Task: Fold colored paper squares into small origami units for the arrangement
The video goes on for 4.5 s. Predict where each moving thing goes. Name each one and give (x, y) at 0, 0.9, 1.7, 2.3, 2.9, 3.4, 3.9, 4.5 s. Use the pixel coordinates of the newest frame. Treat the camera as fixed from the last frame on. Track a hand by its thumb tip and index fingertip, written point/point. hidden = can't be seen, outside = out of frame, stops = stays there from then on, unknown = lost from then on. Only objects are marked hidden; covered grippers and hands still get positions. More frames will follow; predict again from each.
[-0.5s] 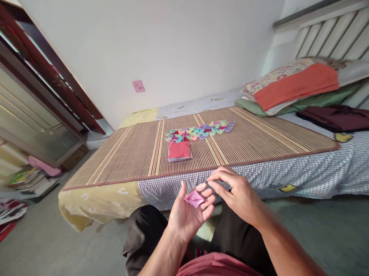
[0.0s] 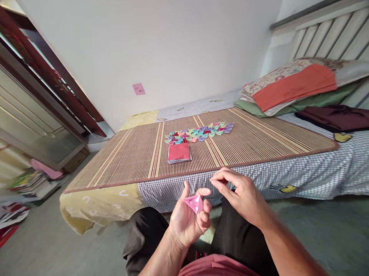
small pink origami unit: (194, 203) (185, 193) (183, 141) (178, 138) (179, 141) (179, 143) (210, 139) (210, 136)
left hand: (189, 181)/(207, 191) (179, 176)/(194, 178) (186, 140)/(185, 141) (179, 138)/(180, 141) (181, 140)/(182, 142) (181, 140)/(182, 143) (176, 137)/(178, 142) (178, 137)/(179, 141)
right hand: (214, 179)/(215, 188) (202, 184)/(199, 191) (189, 143)/(189, 145) (188, 138)/(186, 139) (183, 143)/(182, 145) (182, 146)/(181, 147) (212, 139)/(214, 141) (209, 136)/(209, 133)

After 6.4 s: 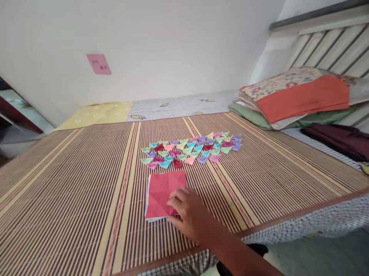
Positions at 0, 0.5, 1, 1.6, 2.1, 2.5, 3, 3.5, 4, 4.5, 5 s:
red paper square: (165, 194) (167, 192) (177, 174) (163, 183) (170, 172) (169, 162) (174, 167) (179, 168) (181, 183) hidden hidden
right hand: (168, 219)/(168, 211) (172, 208)/(170, 215) (188, 172)/(192, 179) (181, 169)/(180, 174) (193, 162)/(193, 172) (188, 163)/(192, 173) (191, 161)/(190, 153) (188, 164)/(189, 163) (189, 176)/(183, 175) unknown

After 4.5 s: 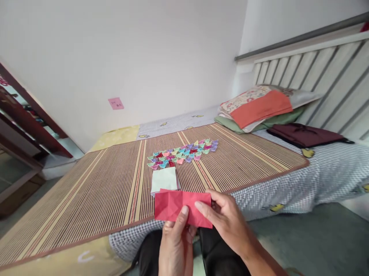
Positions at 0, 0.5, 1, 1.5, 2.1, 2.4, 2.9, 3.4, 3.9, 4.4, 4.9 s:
red paper square: (183, 208) (210, 256) (213, 264) (216, 258) (203, 258) (197, 251) (201, 258) (195, 248) (192, 247) (191, 246) (183, 241)
left hand: (189, 206)/(188, 207) (192, 266)/outside (187, 252)/(200, 236) (181, 254)/(191, 231) (211, 258)/(211, 261) (205, 252)/(203, 250) (209, 257)/(207, 249) (204, 260)/(209, 262) (210, 260)/(211, 256) (209, 257)/(209, 253) (196, 243)/(192, 246)
right hand: (195, 201)/(200, 211) (240, 242)/(256, 261) (239, 249)/(250, 264) (239, 242)/(250, 255) (228, 245)/(239, 258) (243, 236)/(243, 243) (240, 264)/(219, 271) (228, 248)/(234, 270) (223, 245)/(236, 271) (220, 244)/(232, 270) (215, 247)/(223, 266)

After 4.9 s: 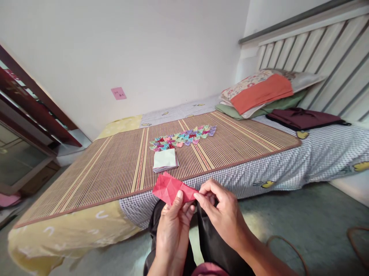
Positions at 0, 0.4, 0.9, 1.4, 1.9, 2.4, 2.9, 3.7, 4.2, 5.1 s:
red paper square: (175, 189) (175, 190) (177, 191) (174, 189) (179, 190) (190, 190) (189, 189) (200, 215) (196, 209) (186, 194)
left hand: (185, 190)/(182, 194) (182, 194)/(177, 191) (180, 195)/(177, 192) (180, 192)/(175, 209) (190, 196)/(189, 192) (190, 197)/(190, 198) (186, 196)/(187, 199) (196, 207)/(198, 215) (190, 198)/(194, 205) (186, 196)/(193, 193)
right hand: (198, 192)/(203, 203) (201, 191)/(205, 197) (197, 194)/(202, 203) (196, 195)/(204, 211) (191, 195)/(194, 202) (197, 189)/(203, 201) (197, 193)/(198, 199) (206, 196)/(198, 204) (210, 194)/(196, 196) (197, 194)/(201, 205)

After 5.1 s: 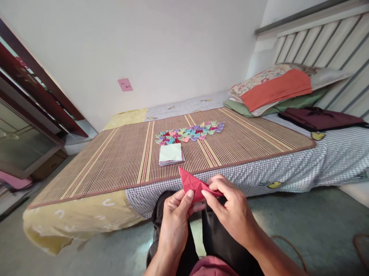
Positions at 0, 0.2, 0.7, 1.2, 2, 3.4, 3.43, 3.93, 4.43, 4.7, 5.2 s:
red paper square: (196, 187) (195, 188) (193, 187) (192, 187) (190, 187) (202, 186) (201, 188) (203, 198) (207, 196) (205, 193) (203, 200)
left hand: (196, 189)/(202, 187) (199, 190)/(204, 188) (198, 188)/(201, 187) (200, 189)/(200, 188) (193, 187)/(191, 186) (201, 192)/(199, 192) (202, 193)/(200, 195) (203, 195)/(201, 195) (202, 190)/(202, 199) (202, 188)/(204, 194) (193, 185)/(202, 198)
right hand: (207, 188)/(211, 199) (208, 188)/(213, 200) (207, 186)/(214, 200) (207, 187)/(215, 200) (200, 188)/(212, 199) (210, 181)/(215, 194) (208, 183)/(214, 196) (207, 185)/(211, 200) (211, 191)/(213, 197) (206, 195)/(209, 201) (207, 189)/(208, 197)

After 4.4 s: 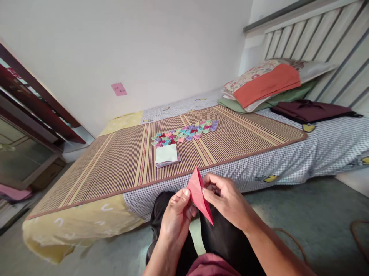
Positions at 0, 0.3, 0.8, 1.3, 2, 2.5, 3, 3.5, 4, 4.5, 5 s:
red paper square: (198, 195) (197, 192) (195, 199) (196, 205) (184, 193) (183, 192) (184, 195) (186, 198) (187, 199) (189, 198) (191, 197)
left hand: (193, 189)/(194, 198) (192, 188)/(196, 193) (184, 185)/(195, 197) (193, 193)/(193, 195) (185, 188)/(183, 184) (182, 187)/(184, 186) (185, 192)/(185, 194) (188, 193)/(188, 195) (189, 193)/(190, 198) (190, 191)/(191, 194) (192, 191)/(194, 191)
right hand: (202, 190)/(204, 195) (198, 194)/(200, 200) (199, 187)/(200, 196) (195, 192)/(188, 194) (194, 190)/(199, 198) (191, 191)/(203, 205) (192, 187)/(189, 181) (196, 187)/(187, 184) (195, 187)/(187, 185) (195, 186)/(194, 191) (197, 184)/(201, 191)

